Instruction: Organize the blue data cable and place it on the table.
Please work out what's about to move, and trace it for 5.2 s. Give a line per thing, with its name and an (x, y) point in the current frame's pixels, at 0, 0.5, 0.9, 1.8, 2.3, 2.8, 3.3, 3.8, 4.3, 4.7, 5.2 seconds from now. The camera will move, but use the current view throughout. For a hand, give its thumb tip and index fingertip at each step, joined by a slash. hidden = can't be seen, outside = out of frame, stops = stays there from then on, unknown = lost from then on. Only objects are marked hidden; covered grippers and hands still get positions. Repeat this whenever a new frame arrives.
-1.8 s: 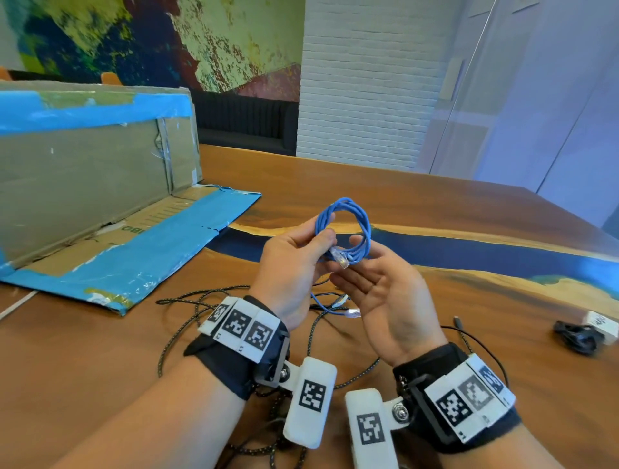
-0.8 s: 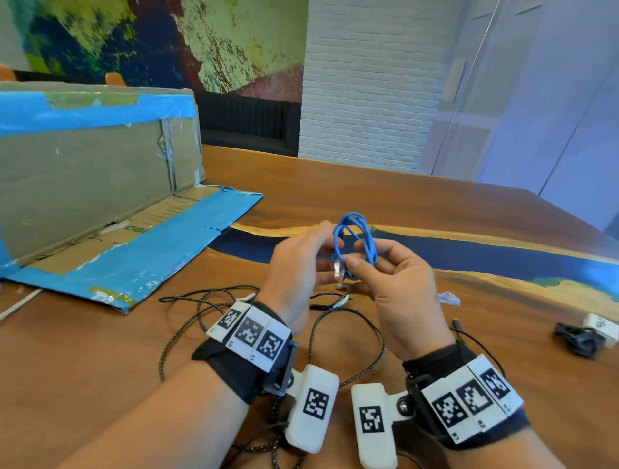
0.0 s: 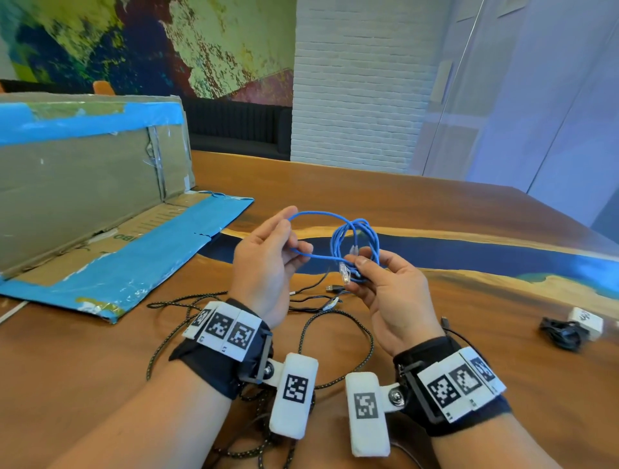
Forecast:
blue ethernet cable: (350, 247) (345, 250) (338, 253) (339, 263) (338, 268) (337, 263) (314, 282) (339, 263) (341, 264) (339, 271) (331, 278)
left hand: (285, 222)/(296, 207) (292, 248)/(310, 237) (291, 246)/(318, 239) (315, 228)/(341, 239) (339, 256)/(340, 230) (280, 211)/(298, 204) (293, 252)/(306, 250) (287, 244)/(310, 246) (316, 255)/(336, 265) (324, 248)/(348, 259) (311, 232)/(337, 248)
right hand: (358, 258)/(358, 251) (354, 257)/(355, 246) (351, 261)/(346, 245) (346, 266)/(338, 256) (340, 272)/(329, 263) (353, 270)/(345, 262) (335, 283)/(323, 268) (356, 265)/(355, 254) (352, 267)/(346, 246) (343, 274)/(336, 253) (342, 259)/(336, 248)

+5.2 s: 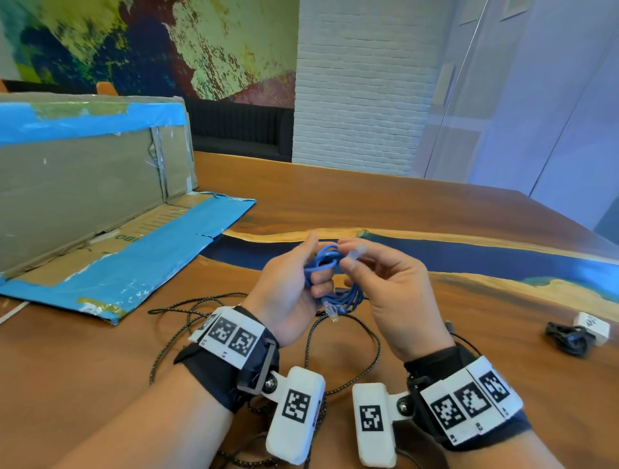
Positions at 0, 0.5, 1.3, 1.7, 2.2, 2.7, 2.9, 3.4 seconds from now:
blue ethernet cable: (336, 280) (337, 283) (325, 274) (330, 274) (327, 272) (332, 282) (330, 283) (327, 275)
left hand: (315, 234)/(341, 250) (328, 242)/(344, 263) (307, 235)/(309, 257) (310, 235)/(313, 256) (309, 230)/(321, 252) (322, 233)/(331, 257) (322, 233)/(341, 265) (310, 232)/(334, 253)
right hand: (347, 262)/(341, 250) (426, 223)/(419, 224) (371, 256)/(369, 245) (375, 253)/(371, 246) (336, 274)/(328, 275) (361, 259)/(352, 260) (344, 268)/(329, 269) (318, 290)/(322, 253)

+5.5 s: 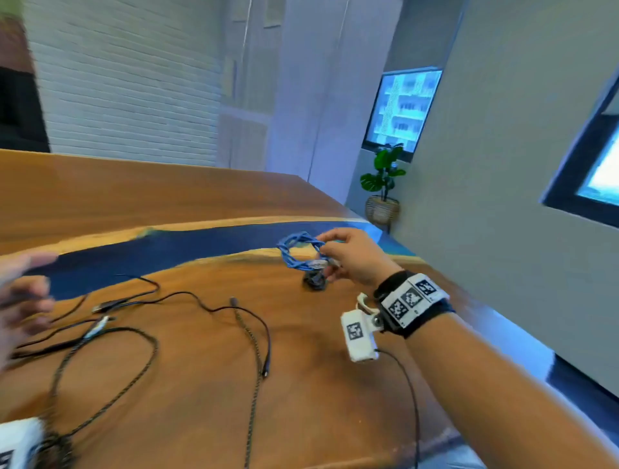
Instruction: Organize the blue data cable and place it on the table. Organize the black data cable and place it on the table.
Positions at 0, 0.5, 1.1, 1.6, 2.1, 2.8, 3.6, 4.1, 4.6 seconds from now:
thin black USB cable: (169, 296) (169, 296) (169, 296) (134, 243) (144, 212) (83, 267) (90, 295) (103, 310) (70, 298)

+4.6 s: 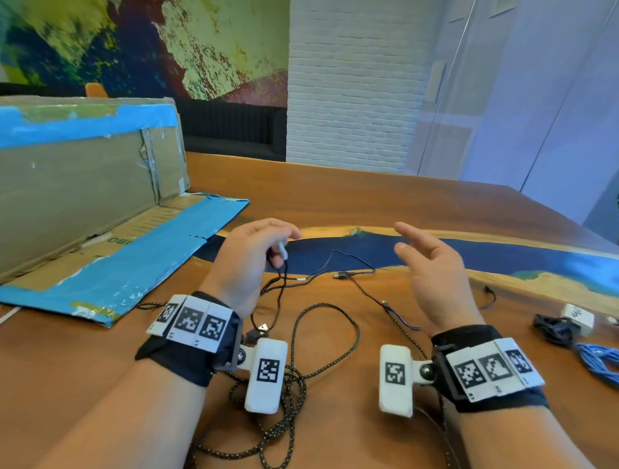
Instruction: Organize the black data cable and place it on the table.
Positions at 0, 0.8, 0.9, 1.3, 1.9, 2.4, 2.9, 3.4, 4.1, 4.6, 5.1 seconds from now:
thin black USB cable: (314, 276) (338, 237) (333, 238) (310, 266) (336, 239) (331, 264) (353, 236) (332, 270) (297, 266) (341, 260) (303, 268)
left hand: (286, 228)/(301, 239) (260, 204)/(268, 232) (259, 216)/(268, 236) (296, 240)/(282, 260) (284, 218)/(290, 229) (322, 251)/(325, 257) (283, 223)/(279, 250) (324, 250)/(324, 264) (227, 202)/(247, 188) (322, 258)/(347, 285) (290, 232)/(300, 213)
right hand: (402, 245)/(396, 221) (403, 248)/(392, 242) (392, 256)/(381, 245) (318, 274)/(309, 265) (366, 241)/(360, 264) (327, 269)/(329, 235) (437, 231)/(419, 225) (332, 280)/(312, 227) (334, 289)/(324, 299) (368, 240)/(359, 255) (305, 304)/(298, 317)

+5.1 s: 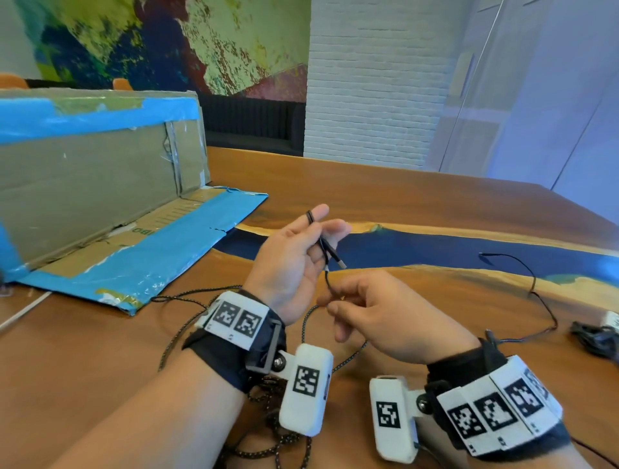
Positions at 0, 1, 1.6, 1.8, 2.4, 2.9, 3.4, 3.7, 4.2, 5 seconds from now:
thin black USB cable: (325, 263) (338, 232) (322, 265) (347, 273) (317, 218) (338, 278) (343, 244) (324, 231) (280, 226) (350, 267)
left hand: (313, 225)/(324, 207) (304, 206)/(316, 224) (321, 234)/(336, 227) (353, 254)/(361, 286) (271, 196)/(298, 184) (342, 253)/(359, 263) (328, 232)/(333, 258) (296, 200)/(299, 222) (242, 198)/(264, 185) (343, 233)/(354, 272)
right hand: (327, 300)/(320, 313) (385, 259)/(373, 274) (334, 290)/(338, 308) (365, 267)/(364, 283) (368, 272)/(349, 263) (365, 274)/(370, 284) (393, 263)/(390, 255) (410, 252)/(395, 249) (359, 274)/(360, 307) (390, 246)/(379, 246)

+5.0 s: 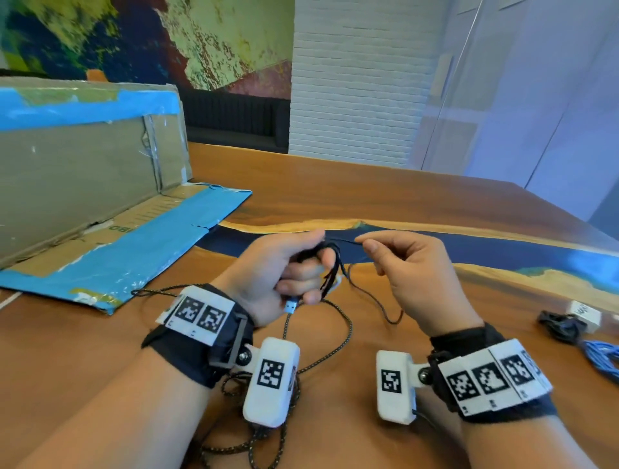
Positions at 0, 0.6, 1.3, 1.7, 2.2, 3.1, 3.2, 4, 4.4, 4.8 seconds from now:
thin black USB cable: (331, 261) (306, 241) (347, 274) (333, 271) (322, 269) (333, 267) (332, 266) (327, 267) (321, 264) (327, 256)
left hand: (324, 228)/(335, 266) (276, 213)/(304, 216) (341, 237)/(340, 275) (318, 236)/(312, 260) (304, 235)/(311, 259) (316, 230)/(336, 239) (315, 230)/(336, 240) (324, 234)/(326, 251) (314, 233)/(327, 248) (310, 212)/(326, 231)
right hand: (370, 241)/(359, 240) (331, 276)/(317, 278) (363, 254)/(353, 248) (339, 254)/(350, 258) (336, 261)/(317, 265) (343, 260)/(342, 227) (327, 270)/(338, 231) (359, 249)/(365, 247) (392, 234)/(381, 224) (331, 268)/(328, 266)

